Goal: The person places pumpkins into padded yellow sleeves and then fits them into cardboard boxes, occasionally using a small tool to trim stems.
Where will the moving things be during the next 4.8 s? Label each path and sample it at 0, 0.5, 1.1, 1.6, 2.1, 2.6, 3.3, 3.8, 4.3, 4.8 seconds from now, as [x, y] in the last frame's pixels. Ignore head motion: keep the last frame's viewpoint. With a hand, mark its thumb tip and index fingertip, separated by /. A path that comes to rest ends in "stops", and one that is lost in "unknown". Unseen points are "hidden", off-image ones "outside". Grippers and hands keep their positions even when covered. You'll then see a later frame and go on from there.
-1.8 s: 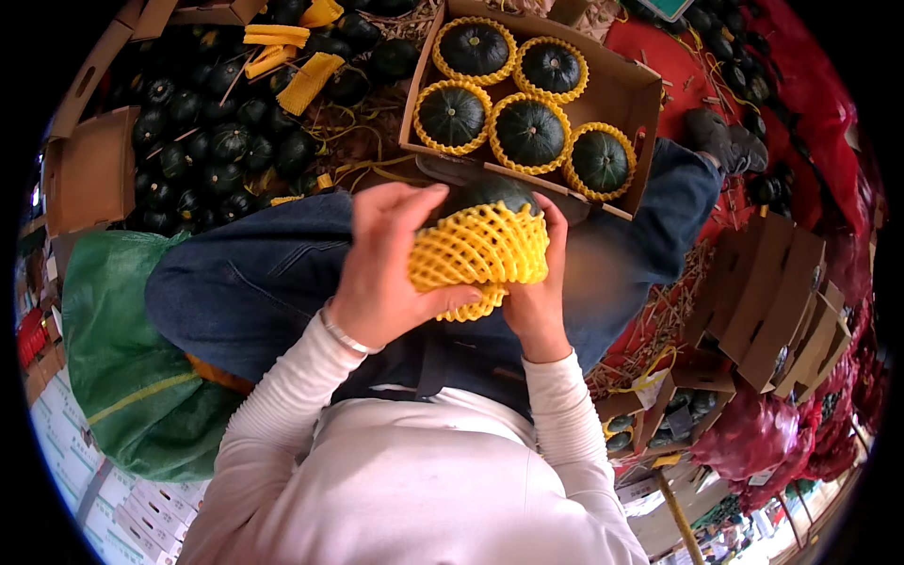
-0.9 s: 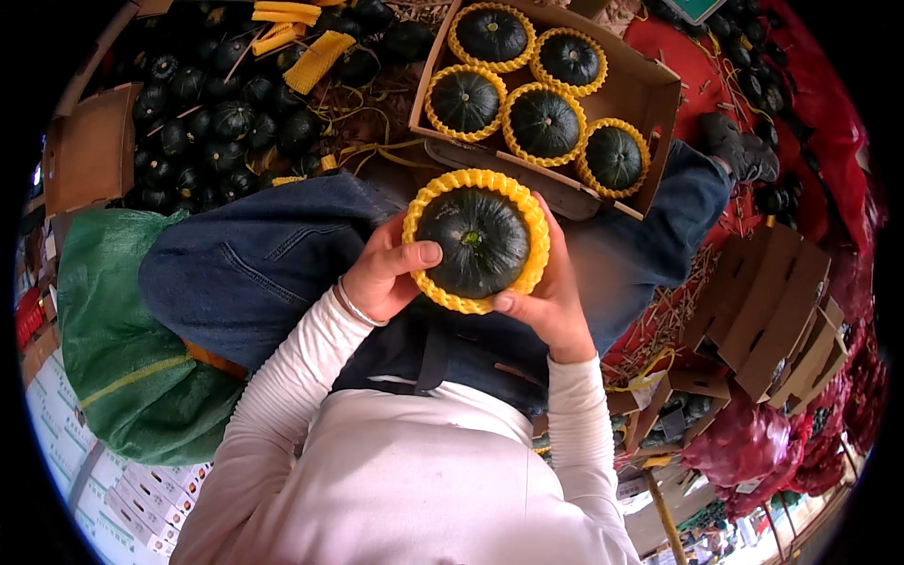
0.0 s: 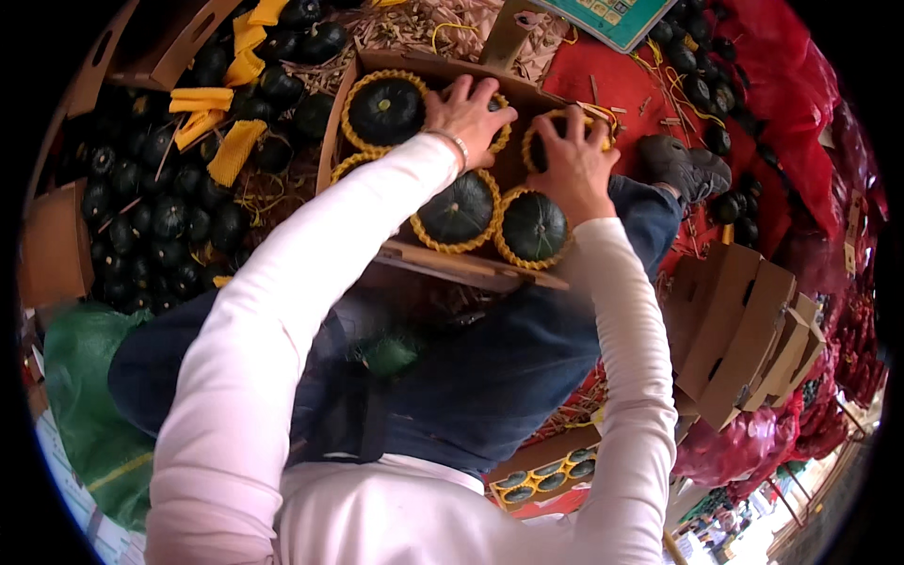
green pumpkin: [565, 144] [553, 137] [623, 461] hidden hidden hidden hidden hidden hidden hidden
yellow foam net sleeve: [568, 143] [553, 138] [622, 462] hidden hidden hidden hidden hidden hidden hidden
cardboard box of sleeved pumpkins: [466, 169] [459, 163] [605, 439] [563, 505] hidden hidden hidden hidden hidden hidden
open cardboard box: [54, 247] [54, 247] [54, 247] [54, 247] [54, 247] [60, 258] [164, 197] [494, 140] [453, 145] [453, 145]
green pumpkin: hidden hidden hidden hidden hidden [266, 225] [266, 225] [265, 209] [273, 240] [288, 249]
left hand: [483, 157]/[506, 115] [342, 127]/[337, 113] [603, 390]/[616, 352] [586, 453]/[587, 444] [109, 112]/[108, 93] [93, 274]/[92, 276] [237, 262]/[234, 255] [259, 236]/[244, 197] [205, 253]/[234, 225] [226, 256]/[258, 225]
right hand: [530, 176]/[534, 116] [583, 195]/[592, 182] [581, 473]/[581, 464] [514, 496]/[517, 492] [637, 392]/[653, 381] [580, 295]/[580, 273] [259, 221]/[289, 186] [599, 210]/[598, 194] [494, 327]/[501, 289] [497, 323]/[507, 290]

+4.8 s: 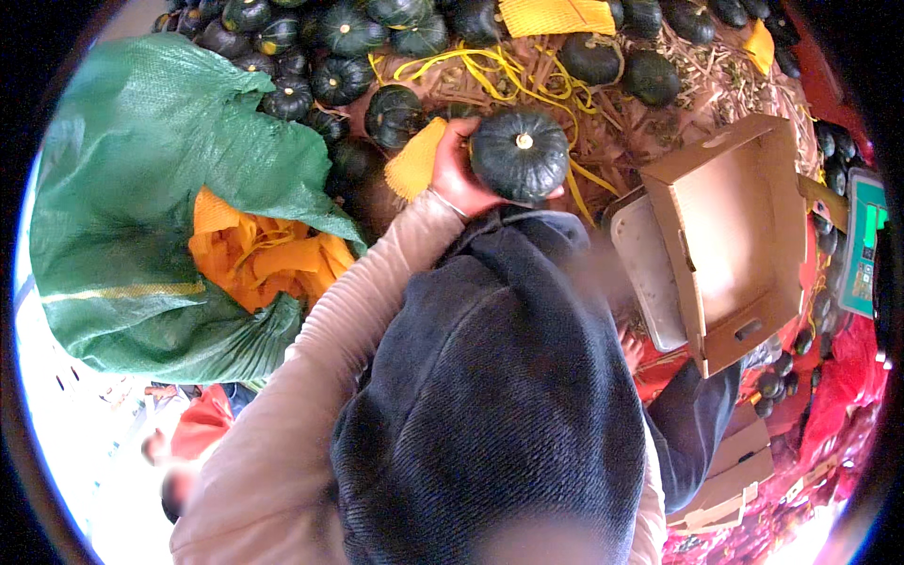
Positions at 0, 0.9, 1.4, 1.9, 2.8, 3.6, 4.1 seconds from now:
green pumpkin: [518, 155] [501, 147] [494, 151] [550, 185] [757, 171] stops
green pumpkin: [352, 27] [352, 27] [352, 27] [352, 27] [462, 99] [500, 145] [499, 150]
metal stem shears: hidden [550, 172] [543, 172] [627, 166] [625, 140] [551, 159] [545, 174]
left hand: [465, 111]/[526, 114] [455, 105]/[481, 92] [459, 116]/[476, 102] [496, 126]/[528, 119] [396, 66]/[470, 54] [462, 115]/[477, 89] [472, 116]/[491, 99]
right hand: [598, 342]/[625, 324] [589, 228]/[578, 166] [575, 235]/[574, 164] [575, 193]/[597, 164] [631, 196]/[657, 142] [563, 217]/[574, 172] [565, 229]/[574, 189]

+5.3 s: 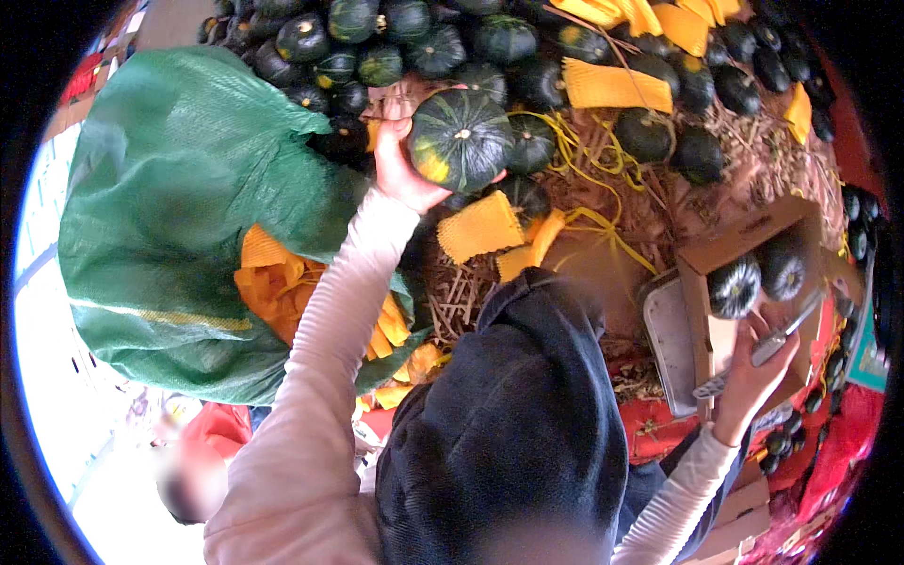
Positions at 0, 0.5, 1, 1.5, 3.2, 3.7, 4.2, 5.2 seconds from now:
green pumpkin: [459, 140] [689, 341] [781, 320] [788, 317] stops
green pumpkin: [504, 40] [504, 40] [517, 65] [603, 212] [534, 225] [535, 228] [539, 235] [538, 242]
metal stem shears: [770, 343] [741, 373] [797, 360] [691, 242] [608, 267] [567, 269] [568, 276] [582, 271]
left hand: [403, 111]/[469, 93] [573, 127]/[587, 111] [516, 65]/[521, 41] [541, 147]/[606, 159] [486, 173]/[546, 185] [520, 186]/[551, 193] [510, 187]/[558, 199] [505, 209]/[548, 201]
right hand: [743, 318]/[777, 304] [719, 364]/[733, 319] [787, 335]/[795, 335] [668, 296]/[709, 259] [573, 302]/[612, 256] [577, 303]/[599, 255] [579, 310]/[602, 260] [585, 312]/[613, 272]

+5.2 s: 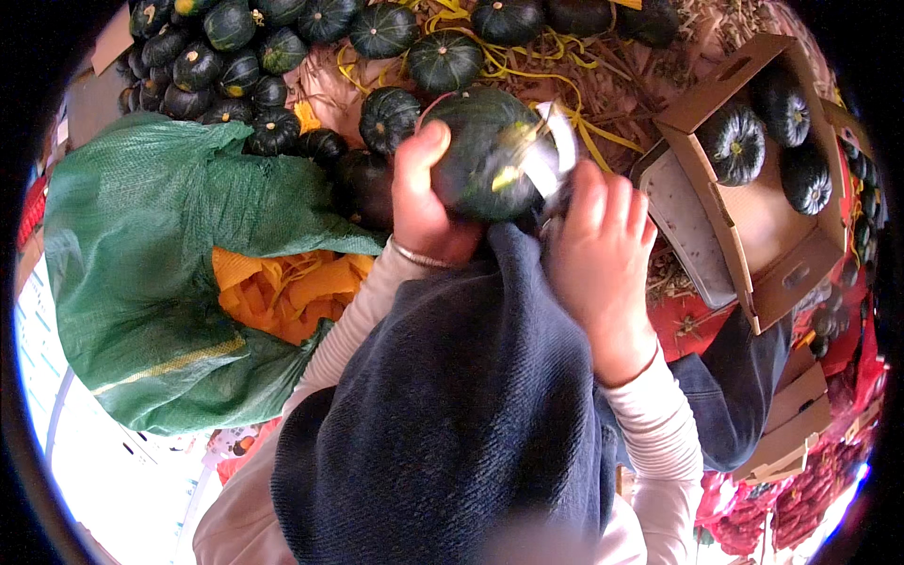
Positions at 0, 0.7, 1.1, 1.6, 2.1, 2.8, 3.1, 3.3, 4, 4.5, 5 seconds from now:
green pumpkin: [487, 153] [479, 146] [508, 159] [800, 230] [763, 216] stops
green pumpkin with yellow patch: hidden hidden hidden outside outside [232, 39] stops
green pumpkin: hidden hidden hidden outside outside outside outside outside outside outside [383, 68]
metal stem shears: [551, 169] [530, 180] [649, 187] [822, 280] [809, 202] [575, 156] [628, 199] [640, 212] [599, 238] [582, 232] [618, 243]
green woven sack of foam sleeves: [186, 275] [186, 275] [186, 275] [186, 275] [186, 275] [186, 275] [182, 303] [184, 303] [146, 266] stops
left hand: [425, 128]/[481, 103] [412, 113]/[480, 94] [404, 132]/[486, 94] [375, 64]/[365, 30] outside [338, 59]/[328, 49] [202, 206]/[181, 197] [202, 202]/[180, 197] outside outside [322, 67]/[392, 37]
right hand: [570, 215]/[588, 161] [553, 204]/[564, 154] [587, 216]/[621, 158] [791, 246]/[833, 236] [761, 228]/[791, 179] [565, 208]/[585, 150] [616, 241]/[628, 197] [620, 251]/[628, 210] [584, 273]/[610, 232] [568, 267]/[591, 225] [599, 273]/[617, 224]

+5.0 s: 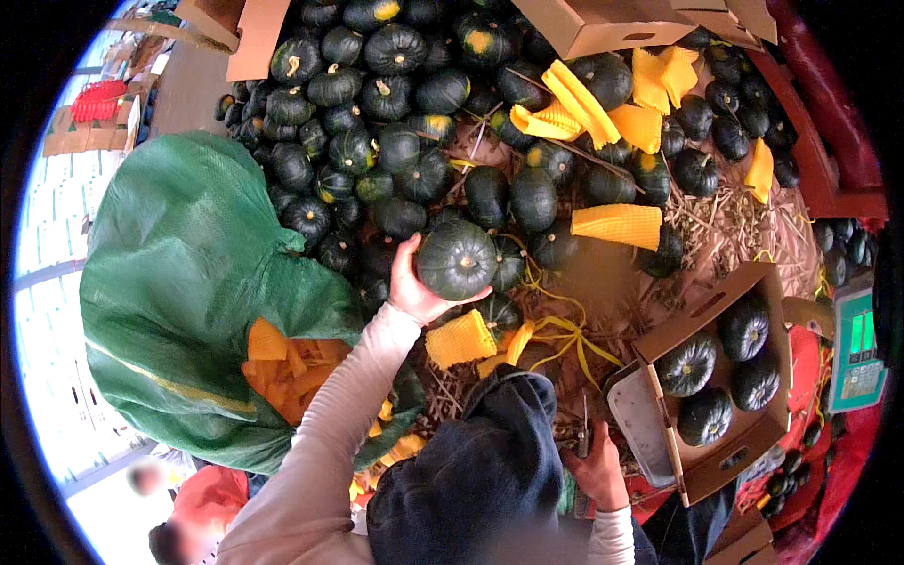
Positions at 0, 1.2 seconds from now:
green pumpkin: [456, 260] [605, 434]
green pumpkin: [424, 175] [446, 198]
metal stem shears: [583, 431] [550, 380]
left hand: [410, 231]/[468, 227] [420, 186]/[437, 166]
right hand: [563, 450]/[587, 415] [624, 463]/[633, 396]

